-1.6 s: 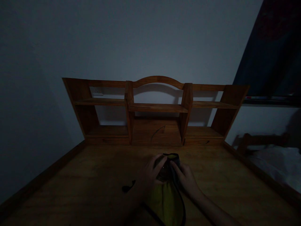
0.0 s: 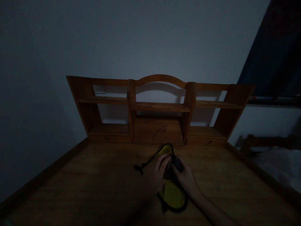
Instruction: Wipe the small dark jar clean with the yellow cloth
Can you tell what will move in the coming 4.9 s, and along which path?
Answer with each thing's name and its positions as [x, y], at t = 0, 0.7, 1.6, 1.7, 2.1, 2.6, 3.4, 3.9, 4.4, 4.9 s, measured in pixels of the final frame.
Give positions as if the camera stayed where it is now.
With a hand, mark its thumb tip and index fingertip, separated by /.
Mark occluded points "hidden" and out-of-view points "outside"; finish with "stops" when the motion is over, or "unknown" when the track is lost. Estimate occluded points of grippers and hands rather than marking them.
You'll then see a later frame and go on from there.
small dark glass jar: [169, 170] [162, 163] [167, 174] [168, 173] [170, 175] [168, 178] [167, 181] [166, 177] [163, 167] [162, 166]
yellow cloth with dark trim: [168, 185] [165, 189] [158, 193] [158, 192] [159, 191] [160, 190] [163, 193] [164, 196] stops
left hand: [166, 177]/[170, 158] [163, 171]/[160, 152] [165, 181]/[170, 163] [165, 182]/[171, 164] [167, 182]/[175, 164] [172, 185]/[176, 164] [176, 197]/[175, 163] [174, 187]/[168, 161] [170, 179]/[161, 155] [169, 179]/[161, 154]
right hand: [172, 164]/[171, 158] [170, 165]/[170, 155] [172, 171]/[167, 159] unknown

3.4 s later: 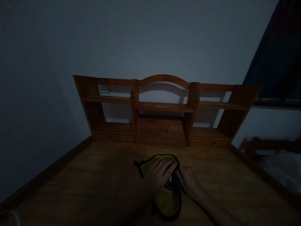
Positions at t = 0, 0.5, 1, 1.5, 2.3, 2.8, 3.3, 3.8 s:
small dark glass jar: [169, 180] [168, 177] [165, 166] [164, 165] [170, 177] [167, 171] [169, 179] [169, 176]
yellow cloth with dark trim: [165, 193] [166, 196] [168, 196] [168, 194] [167, 199] [167, 196] stops
left hand: [178, 197]/[177, 163] [176, 187]/[170, 160] [172, 179]/[163, 154] [171, 179]/[163, 153] [177, 191]/[173, 160] [173, 184]/[169, 157] [175, 194]/[173, 162] [176, 190]/[171, 158]
right hand: [175, 169]/[170, 165] [172, 166]/[170, 160] [175, 165]/[170, 162] [175, 166]/[169, 161] [175, 167]/[172, 172] [172, 166]/[170, 166] [172, 169]/[168, 167] [173, 167]/[170, 170]

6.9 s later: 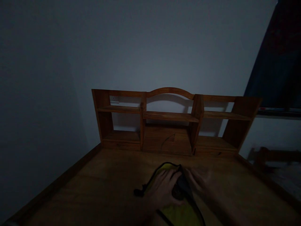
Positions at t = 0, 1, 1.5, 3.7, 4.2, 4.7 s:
small dark glass jar: [178, 188] [182, 191] [180, 185] [177, 182] [179, 185] [181, 181]
yellow cloth with dark trim: hidden [178, 211] [182, 213] [174, 203] [176, 205] [179, 208]
left hand: [185, 209]/[182, 174] [190, 210]/[186, 173] [189, 201]/[180, 166] unknown

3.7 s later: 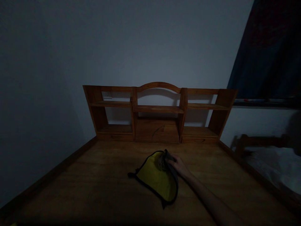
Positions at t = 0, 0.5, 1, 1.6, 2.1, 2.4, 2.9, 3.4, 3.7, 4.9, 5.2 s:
small dark glass jar: [161, 163] [162, 165] [164, 161] [166, 162] [165, 160] [163, 157] [164, 155] [164, 156] [163, 155] stops
yellow cloth with dark trim: [158, 178] [159, 178] [161, 180] [160, 177] [162, 177] [161, 176] [164, 175] [166, 175] [166, 174] [165, 177] [164, 177]
right hand: [167, 160]/[164, 158] [167, 161]/[164, 161] [168, 157]/[165, 157] [169, 156]/[167, 153] [170, 156]/[167, 154] [168, 155]/[167, 149] [172, 152]/[168, 152] [172, 152]/[169, 153] [170, 154]/[167, 153] [167, 158]/[166, 158] [166, 158]/[165, 158]

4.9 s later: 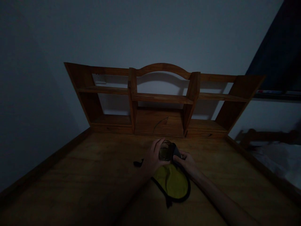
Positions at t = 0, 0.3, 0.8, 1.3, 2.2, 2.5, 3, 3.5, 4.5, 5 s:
small dark glass jar: [166, 151] [167, 152] [168, 154] [169, 156] [172, 160] [172, 161] [172, 160] [170, 158] [169, 152] [169, 151]
yellow cloth with dark trim: [171, 178] [170, 179] [170, 179] [170, 179] [173, 175] [173, 176] [175, 173] [175, 175] [168, 178] [168, 178]
left hand: [169, 160]/[164, 139] [169, 160]/[168, 141] [171, 162]/[169, 144] [174, 167]/[171, 145] [173, 171]/[177, 148] [172, 170]/[177, 147] [175, 169]/[176, 148] [174, 164]/[172, 145] [168, 159]/[169, 143] [169, 158]/[168, 143]
right hand: [173, 157]/[171, 155] [173, 157]/[171, 156] [173, 158]/[171, 156] [173, 158]/[171, 155] [177, 156]/[174, 149] [180, 156]/[175, 148] [179, 153]/[176, 148] [177, 149]/[175, 147] [175, 154]/[171, 147] [173, 154]/[171, 148]

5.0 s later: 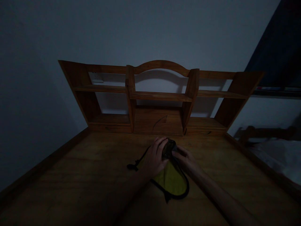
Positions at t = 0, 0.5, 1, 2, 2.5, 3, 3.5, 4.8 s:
small dark glass jar: [168, 149] [169, 158] [172, 161] [171, 152] [169, 151] [167, 149] stops
yellow cloth with dark trim: [168, 176] [163, 184] [164, 184] [169, 188] [170, 188] [169, 188] [169, 187] [169, 182]
left hand: [168, 157]/[168, 141] [167, 164]/[173, 146] [174, 168]/[177, 150] [170, 160]/[173, 145] [171, 158]/[165, 139] [173, 158]/[162, 138] stops
right hand: [173, 152]/[171, 146] [173, 153]/[171, 148] [176, 153]/[174, 156] [174, 160]/[171, 153] [176, 156]/[171, 153] [177, 156]/[175, 155] [175, 153]/[172, 148] [176, 154]/[171, 147]

